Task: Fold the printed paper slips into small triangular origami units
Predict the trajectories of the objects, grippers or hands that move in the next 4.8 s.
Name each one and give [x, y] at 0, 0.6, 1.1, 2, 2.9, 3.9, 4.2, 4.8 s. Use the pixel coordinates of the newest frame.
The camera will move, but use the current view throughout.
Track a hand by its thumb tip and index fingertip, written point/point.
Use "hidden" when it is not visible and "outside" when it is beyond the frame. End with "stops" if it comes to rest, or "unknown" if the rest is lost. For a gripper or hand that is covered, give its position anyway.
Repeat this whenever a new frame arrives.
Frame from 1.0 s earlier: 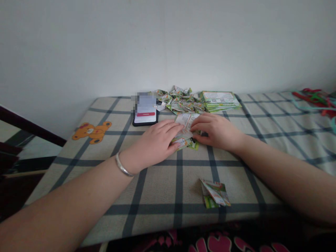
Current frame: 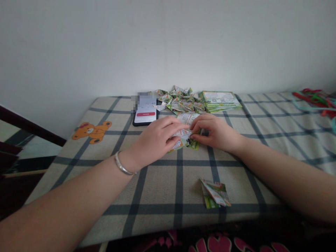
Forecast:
left hand: [178, 136]/[189, 127] [182, 138]/[185, 138] [179, 140]/[177, 142] [175, 137]/[177, 138] [178, 138]/[184, 144] [180, 142]/[180, 140] [178, 140]/[177, 140] [181, 137]/[175, 138]

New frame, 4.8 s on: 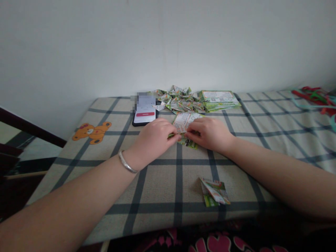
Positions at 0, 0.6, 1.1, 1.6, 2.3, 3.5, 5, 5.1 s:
left hand: [180, 137]/[174, 138] [179, 136]/[174, 136] [177, 135]/[176, 134] [173, 136]/[173, 130] [172, 140]/[180, 140] [175, 142]/[177, 142] [168, 139]/[169, 143] [167, 139]/[168, 143]
right hand: [186, 134]/[190, 135] [186, 134]/[189, 134] [185, 135]/[189, 134] [186, 135]/[189, 134] [187, 134]/[187, 133] [189, 140]/[185, 141] [206, 134]/[197, 140] [206, 134]/[198, 140]

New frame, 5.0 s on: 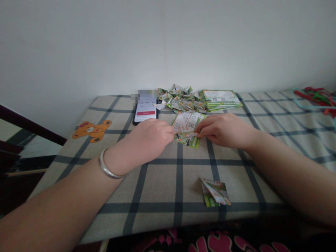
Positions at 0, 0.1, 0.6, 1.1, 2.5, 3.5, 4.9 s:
left hand: [169, 138]/[170, 142] [168, 138]/[169, 142] [166, 137]/[168, 143] [167, 136]/[166, 143] [177, 142]/[185, 128] [181, 139]/[180, 133] [180, 135]/[179, 133]
right hand: [207, 134]/[198, 139] [208, 134]/[199, 139] [211, 132]/[203, 139] [199, 134]/[194, 132] [191, 138]/[189, 135] [189, 136]/[188, 137] [190, 130]/[189, 129]

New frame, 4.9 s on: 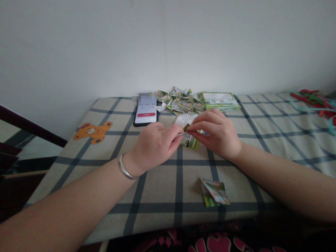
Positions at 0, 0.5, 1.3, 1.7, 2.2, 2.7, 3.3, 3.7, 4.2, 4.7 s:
left hand: [180, 137]/[179, 135] [181, 137]/[177, 140] [181, 139]/[179, 134] [180, 137]/[177, 138] [180, 136]/[176, 140] [182, 137]/[179, 141] [181, 137]/[177, 138] [183, 139]/[181, 134] [180, 137]/[176, 137] [177, 133]/[171, 136]
right hand: [190, 132]/[189, 131] [190, 134]/[190, 135] [189, 135]/[189, 136] [189, 135]/[190, 134] [190, 134]/[189, 136] [188, 137]/[189, 138] [190, 133]/[193, 134] [187, 136]/[186, 135] [190, 134]/[188, 135] [194, 126]/[192, 129]

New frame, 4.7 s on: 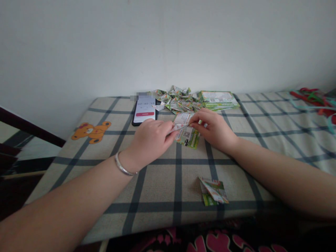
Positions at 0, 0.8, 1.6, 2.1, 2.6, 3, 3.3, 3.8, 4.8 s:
left hand: [175, 131]/[169, 135] [172, 133]/[168, 137] [178, 140]/[175, 140] [175, 137]/[177, 135] [177, 137]/[181, 133] [175, 134]/[183, 123] [175, 131]/[179, 128] [178, 136]/[174, 135] [177, 133]/[180, 130]
right hand: [192, 124]/[190, 127] [196, 120]/[197, 113] [183, 137]/[184, 136] [187, 136]/[181, 134] [190, 131]/[189, 131] [192, 128]/[193, 130] [190, 131]/[189, 131] [185, 136]/[184, 134] [189, 128]/[189, 128]

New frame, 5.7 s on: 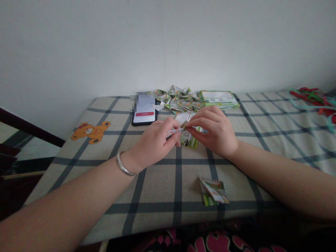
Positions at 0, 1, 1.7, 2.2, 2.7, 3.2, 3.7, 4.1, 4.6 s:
left hand: [180, 133]/[180, 133] [181, 136]/[177, 135] [181, 135]/[174, 139] [182, 136]/[174, 140] [180, 136]/[173, 140] [180, 135]/[173, 139] [182, 135]/[177, 134] [180, 135]/[176, 135] [175, 132]/[170, 134]
right hand: [189, 130]/[186, 128] [187, 131]/[188, 133] [187, 132]/[190, 133] [186, 135]/[186, 134] [189, 130]/[189, 131] [188, 131]/[191, 131] [185, 134]/[184, 133] [188, 133]/[187, 134] [194, 130]/[194, 132]

